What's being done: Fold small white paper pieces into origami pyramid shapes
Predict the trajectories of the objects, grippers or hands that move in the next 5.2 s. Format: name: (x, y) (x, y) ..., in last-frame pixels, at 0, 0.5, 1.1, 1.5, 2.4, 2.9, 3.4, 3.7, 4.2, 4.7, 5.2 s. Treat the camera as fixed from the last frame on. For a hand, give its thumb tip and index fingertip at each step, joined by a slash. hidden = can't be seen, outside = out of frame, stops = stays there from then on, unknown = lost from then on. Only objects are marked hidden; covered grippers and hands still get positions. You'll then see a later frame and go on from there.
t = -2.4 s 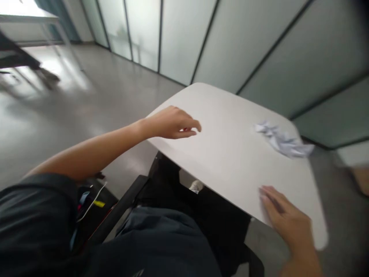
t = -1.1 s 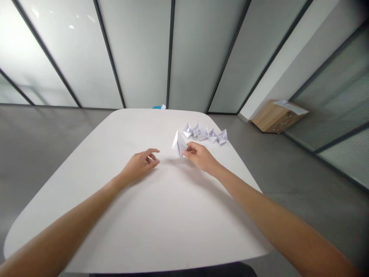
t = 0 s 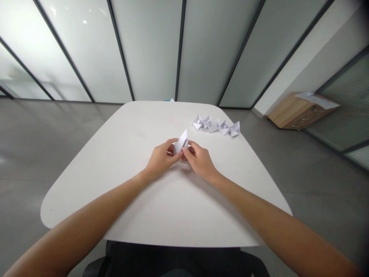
white origami paper boat: (182, 143) (178, 140) (181, 151) (182, 151) (175, 150) (185, 153) (183, 154) (182, 153) (181, 156) (179, 149) (177, 148)
left hand: (183, 153)/(181, 141) (178, 148)/(181, 136) (176, 150)/(178, 150) (177, 152)/(178, 145) (172, 153)/(178, 140) (179, 154)/(184, 145) (180, 151)/(178, 148) (177, 148)/(176, 156) (178, 156)/(177, 151) (176, 149)/(173, 140) (176, 154)/(174, 137)
right hand: (182, 148)/(181, 146) (183, 152)/(182, 139) (185, 152)/(186, 141) (184, 152)/(184, 145) (182, 149)/(182, 146) (181, 154)/(183, 145) (186, 149)/(182, 146) (186, 149)/(184, 145) (188, 147)/(184, 144) (181, 153)/(180, 157) (182, 149)/(178, 156)

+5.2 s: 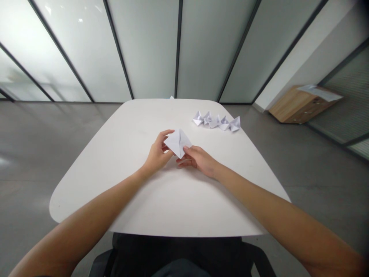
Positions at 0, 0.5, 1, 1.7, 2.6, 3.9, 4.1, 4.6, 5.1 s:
white origami paper boat: (178, 143) (183, 150) (186, 153) (185, 151) (184, 154) (174, 146) (179, 150) (185, 144) (189, 141)
left hand: (177, 150)/(174, 133) (168, 150)/(182, 138) (181, 155)/(187, 141) (179, 151)/(179, 142) (175, 148)/(179, 140) (176, 147)/(176, 140) (178, 153)/(179, 141) (184, 153)/(184, 140) (178, 158)/(178, 145)
right hand: (182, 145)/(179, 152) (187, 141)/(180, 143) (189, 140)/(182, 142) (192, 139)/(189, 142) (192, 141)/(190, 142) (178, 166)/(178, 141) (181, 156)/(178, 141) (196, 144)/(187, 135) (200, 138)/(201, 129)

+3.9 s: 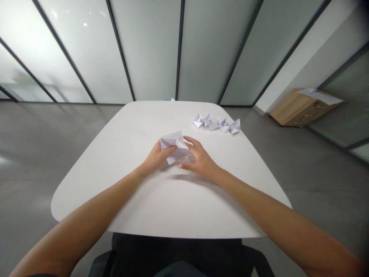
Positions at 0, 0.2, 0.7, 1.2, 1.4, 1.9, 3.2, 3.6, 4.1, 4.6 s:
white origami paper boat: (174, 147) (179, 151) (185, 145) (189, 142) (189, 141) (184, 138) (179, 143) (179, 140) (171, 132) (134, 130)
left hand: (176, 149)/(176, 141) (178, 154)/(179, 142) (184, 154)/(184, 141) (178, 160)/(178, 146) (177, 158)/(176, 151) (180, 157)/(186, 146) (171, 139)/(168, 137) (163, 134)/(160, 132) (143, 127)/(142, 126) (112, 134)/(109, 134)
right hand: (178, 167)/(178, 143) (181, 157)/(178, 142) (196, 146)/(187, 137) (200, 139)/(200, 131) (202, 139)/(204, 130) (195, 145)/(188, 134) (191, 143)/(191, 139) (193, 142)/(195, 139) (200, 136)/(203, 137) (202, 139)/(202, 137)

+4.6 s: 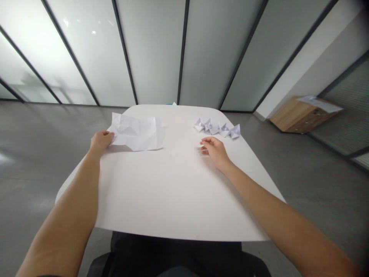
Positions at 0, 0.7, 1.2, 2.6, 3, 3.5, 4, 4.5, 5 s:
white origami paper boat: (136, 132) (135, 135) (122, 133) (121, 136) stops
white origami paper boat: (199, 126) (193, 125) (182, 134) (182, 146) (185, 149) (183, 148) (181, 151) (183, 150) (184, 156)
left hand: (115, 135)/(112, 136) (134, 142)/(133, 137) (132, 136)/(126, 132) (178, 146)/(184, 143) (184, 159)/(182, 140) (176, 149)/(175, 144) (178, 151)/(177, 142) (176, 153)/(184, 144) (173, 153)/(182, 151)
right hand: (202, 142)/(202, 141) (199, 131)/(195, 125) (195, 136)/(193, 135) (185, 151)/(187, 146) (191, 146)/(189, 147) (189, 148)/(187, 147) (185, 152)/(185, 152) (182, 153)/(181, 153) (185, 150)/(179, 153)

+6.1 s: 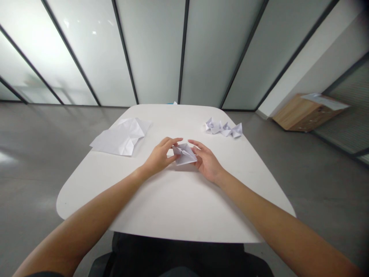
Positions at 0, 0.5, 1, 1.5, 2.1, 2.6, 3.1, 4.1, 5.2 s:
white origami paper boat: (184, 155) (184, 155) (183, 157) (182, 144) (180, 147) (180, 151) (183, 155) (180, 147) (187, 150)
left hand: (180, 155)/(183, 142) (176, 150)/(178, 149) (180, 151)/(177, 156) (165, 135)/(163, 139) (175, 146)/(166, 135) (176, 154)/(174, 137) (183, 154)/(182, 149) (181, 154)/(179, 142) (181, 149)/(181, 141)
right hand: (192, 148)/(189, 141) (195, 143)/(189, 143) (185, 153)/(184, 153) (198, 145)/(201, 145) (188, 153)/(191, 152) (185, 153)/(186, 148) (191, 147)/(188, 153) (187, 152)/(185, 153) (186, 152)/(184, 152)

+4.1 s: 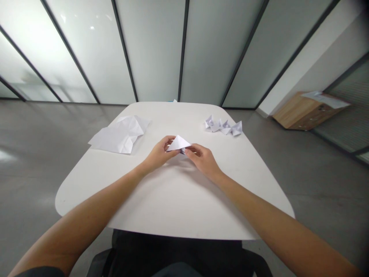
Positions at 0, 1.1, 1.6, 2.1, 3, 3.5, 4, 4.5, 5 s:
white origami paper boat: (179, 145) (186, 148) (181, 148) (184, 148) (180, 149) (180, 147) (178, 149) (178, 150) (177, 153)
left hand: (180, 152)/(178, 140) (179, 147)/(180, 139) (177, 147)/(176, 144) (180, 150)/(176, 138) (177, 150)/(182, 140) (178, 150)/(179, 136) (177, 150)/(180, 140) (174, 150)/(181, 140) (172, 153)/(177, 142)
right hand: (186, 150)/(184, 151) (185, 150)/(183, 150) (188, 148)/(190, 141) (190, 147)/(193, 144) (187, 147)/(189, 149) (185, 149)/(188, 151) (185, 150)/(185, 153) (188, 145)/(180, 151) (179, 155)/(175, 145)

